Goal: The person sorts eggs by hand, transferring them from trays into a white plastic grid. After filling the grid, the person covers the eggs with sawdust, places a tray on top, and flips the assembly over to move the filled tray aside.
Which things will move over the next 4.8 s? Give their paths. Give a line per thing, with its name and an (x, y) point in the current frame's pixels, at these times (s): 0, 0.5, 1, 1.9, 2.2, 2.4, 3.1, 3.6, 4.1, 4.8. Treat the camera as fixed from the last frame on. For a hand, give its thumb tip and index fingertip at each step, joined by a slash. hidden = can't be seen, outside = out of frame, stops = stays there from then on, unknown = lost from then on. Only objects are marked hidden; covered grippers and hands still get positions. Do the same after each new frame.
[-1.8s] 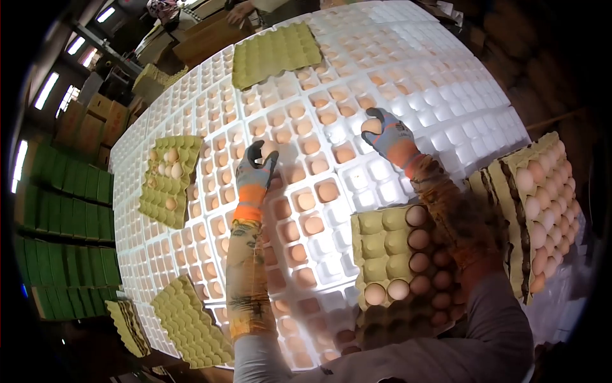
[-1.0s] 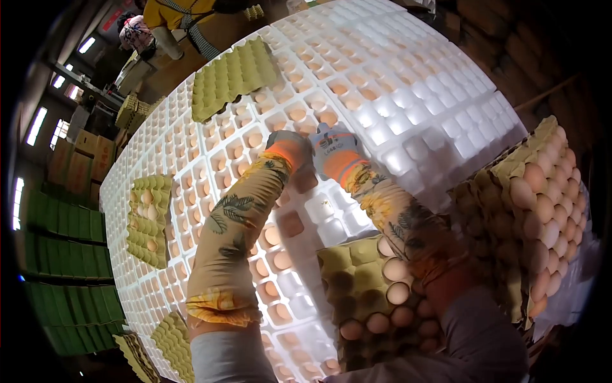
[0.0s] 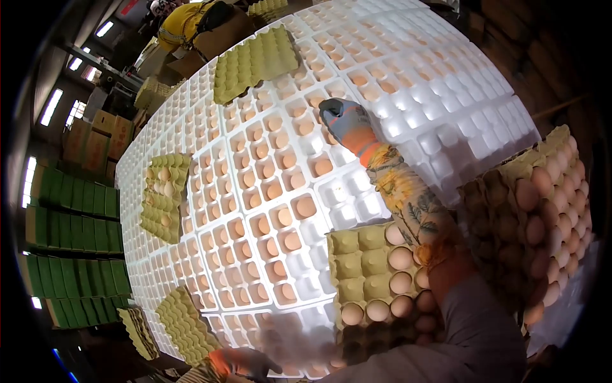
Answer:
light brown egg: (401, 282) (401, 282) (401, 282) (401, 282) (401, 282) (401, 282) (401, 282) (401, 282) (402, 282) (363, 195)
light brown egg: hidden hidden hidden hidden (423, 236) (423, 236) (437, 253) (435, 257) (415, 220) (384, 173)
left hand: (274, 377)/(282, 365) (307, 144)/(304, 138) (316, 143)/(313, 142) (257, 346)/(262, 346) (263, 169)/(281, 160) (311, 139)/(305, 128) (400, 245)/(405, 220) (412, 273)/(413, 237) (404, 306)/(411, 281) (346, 195)/(338, 177)
right hand: (326, 110)/(327, 104) (321, 127)/(321, 119) (335, 121)/(337, 119) (334, 122)/(339, 117) (325, 87)/(326, 83) (399, 126)/(390, 107) (443, 252)/(445, 228) (433, 265)/(435, 239) (434, 283)/(436, 269) (393, 175)/(393, 157)

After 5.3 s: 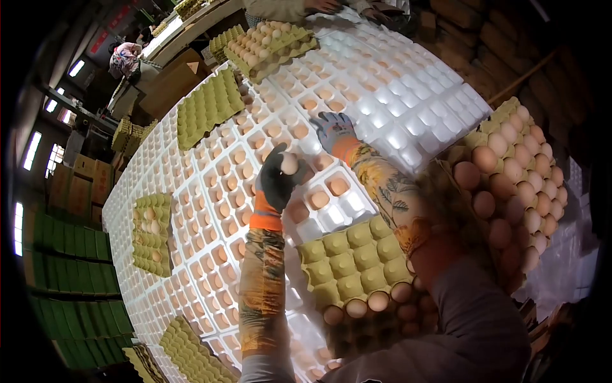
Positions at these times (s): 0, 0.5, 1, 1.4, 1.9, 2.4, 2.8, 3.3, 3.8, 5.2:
light brown egg: (357, 308) (357, 308) (357, 310) (358, 311) (358, 312) (319, 311) hidden hidden hidden hidden
light brown egg: (401, 219) (401, 219) (400, 218) (417, 227) (418, 240) (397, 219) (380, 201) hidden hidden hidden
light brown egg: hidden hidden hidden hidden (428, 306) (428, 306) (428, 306) hidden hidden (456, 331)
left hand: (276, 155)/(284, 145) (320, 164)/(316, 151) (372, 320)/(373, 298) (382, 310)/(378, 288) (354, 326)/(358, 307) (334, 337)/(336, 312) (336, 327)/(336, 307) (352, 192)/(348, 171) (363, 117)/(360, 104) (393, 314)/(394, 296)
right hand: (322, 121)/(319, 111) (355, 157)/(352, 146) (393, 230)/(407, 210) (417, 236)/(419, 221) (420, 249)/(425, 232) (422, 262)/(421, 248) (384, 216)/(387, 194) (366, 156)/(363, 143) (382, 132)/(380, 114) (449, 322)/(452, 303)

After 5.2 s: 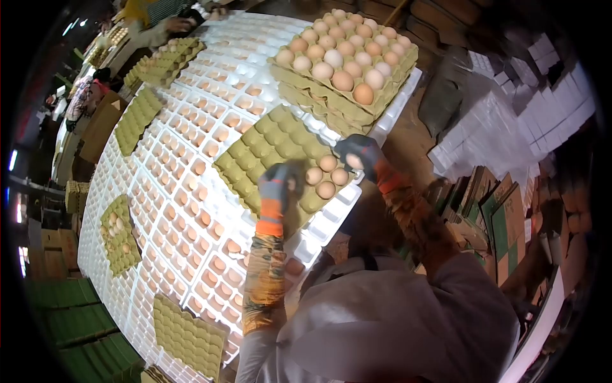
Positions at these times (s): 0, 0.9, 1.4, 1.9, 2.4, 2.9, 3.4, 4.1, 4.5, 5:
green pulp egg tray: (282, 165) (282, 165) (282, 165) (282, 165) (282, 165) (276, 173) (285, 169) (218, 192) (169, 354) (184, 336)
light brown egg: (314, 175) (323, 185) (237, 246) (228, 269) (217, 207) hidden hidden hidden hidden hidden
light brown egg: (326, 190) (326, 190) (334, 174) hidden hidden hidden hidden hidden hidden hidden
light brown egg: (339, 176) (371, 161) hidden hidden hidden hidden hidden hidden hidden hidden
left hand: (293, 172)/(290, 163) (328, 200)/(315, 184) (243, 243)/(229, 241) (210, 277)/(210, 261) (212, 210)/(199, 209) (209, 273)/(201, 268) (241, 277)/(235, 276) (234, 285)/(207, 299) outside (207, 361)/(206, 369)
right hand: (343, 157)/(336, 143) (359, 153)/(339, 144) (344, 180)/(331, 162) (218, 209)/(208, 203) (198, 168)/(194, 167) (256, 165)/(244, 161) (312, 158)/(310, 132) (268, 182)/(258, 158) (180, 338)/(161, 319) (237, 295)/(224, 287)

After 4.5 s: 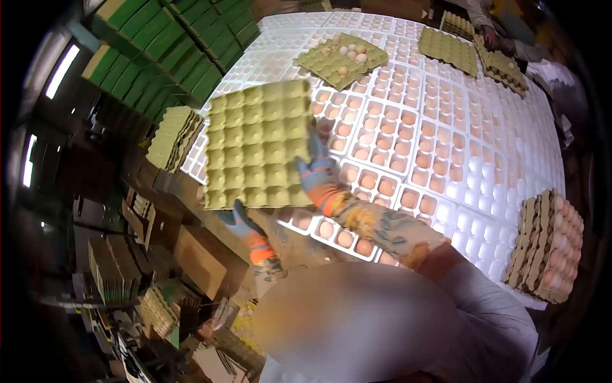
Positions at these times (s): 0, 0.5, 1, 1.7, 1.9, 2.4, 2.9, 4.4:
green pulp egg tray: (258, 146) (285, 159) stops
brown egg: (547, 277) (547, 277) (547, 277) (548, 260) hidden hidden hidden hidden
white egg: (562, 243) (562, 243) (562, 243) (562, 243) (562, 243) (562, 243) (542, 286) hidden
left hand: (233, 204)/(229, 195) (245, 185)/(232, 183) (539, 291)/(555, 275) (558, 248)/(557, 245) (543, 265)/(561, 248) (555, 246)/(561, 233) (463, 198)/(454, 180) (555, 235)/(565, 214)
right hand: (297, 162)/(314, 133) (409, 233)/(405, 214) (561, 284)/(569, 271) (564, 270)/(568, 260) (561, 268)/(565, 254) (564, 249)/(571, 235) (537, 298)/(554, 275) (572, 242)/(576, 230)

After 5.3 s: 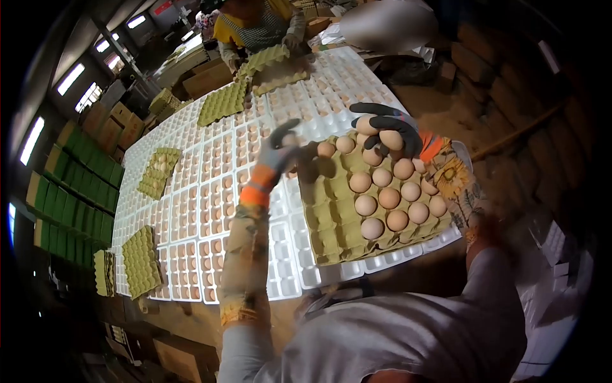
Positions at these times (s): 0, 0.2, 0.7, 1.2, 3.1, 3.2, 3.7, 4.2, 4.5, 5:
light brown egg: (290, 142) (261, 184) (219, 253) hidden hidden hidden hidden hidden hidden hidden
brown egg: (326, 149) (309, 171) (271, 218) (244, 253) hidden hidden hidden hidden hidden hidden
light brown egg: (367, 124) (343, 142) (277, 234) hidden hidden hidden hidden hidden hidden hidden
light brown egg: (391, 139) (371, 161) (298, 237) hidden hidden hidden hidden hidden hidden hidden
light brown egg: (361, 182) (361, 182) (361, 182) (361, 182) (344, 186) (337, 176) hidden hidden hidden hidden
brown egg: hidden hidden hidden hidden (363, 181) (363, 181) (287, 218) hidden hidden hidden
pale egg: hidden hidden hidden hidden (383, 177) (380, 176) (337, 292) (265, 272) (260, 273) hidden
left hand: (300, 148)/(297, 122) (330, 147)/(319, 147) (227, 256)/(216, 248) (248, 259)/(242, 247) (352, 196)/(351, 180) (350, 191)/(349, 166) (287, 238)/(266, 214) (238, 288)/(228, 274) (245, 290)/(238, 277) (252, 289)/(248, 275)
right hand: (374, 121)/(357, 112) (352, 147)/(341, 126) (286, 245)/(269, 217) (254, 240)/(252, 226) (395, 177)/(382, 156) (390, 180)/(378, 161) (340, 295)/(336, 265) (271, 280)/(266, 265) (270, 291)/(263, 278) (285, 283)/(269, 275)

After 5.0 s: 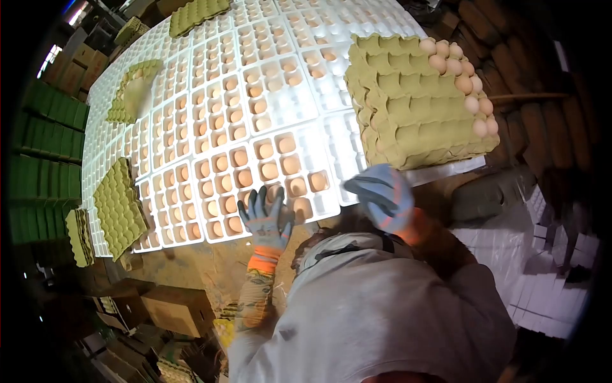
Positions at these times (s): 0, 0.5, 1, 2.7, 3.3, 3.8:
light brown egg: (479, 127) (479, 127) (481, 130) (277, 110) hidden hidden
light brown egg: (491, 125) (491, 125) (492, 132) (444, 175) hidden hidden
left hand: (281, 213)/(276, 194) (344, 180)/(344, 164) (479, 145)/(485, 118) (286, 116)/(268, 107) (263, 88)/(264, 85) (279, 88)/(275, 79)
right hand: (364, 194)/(352, 183) (517, 129)/(521, 108) (492, 145)/(493, 121) (454, 184)/(443, 144) (307, 106)/(309, 90) (318, 70)/(316, 61)

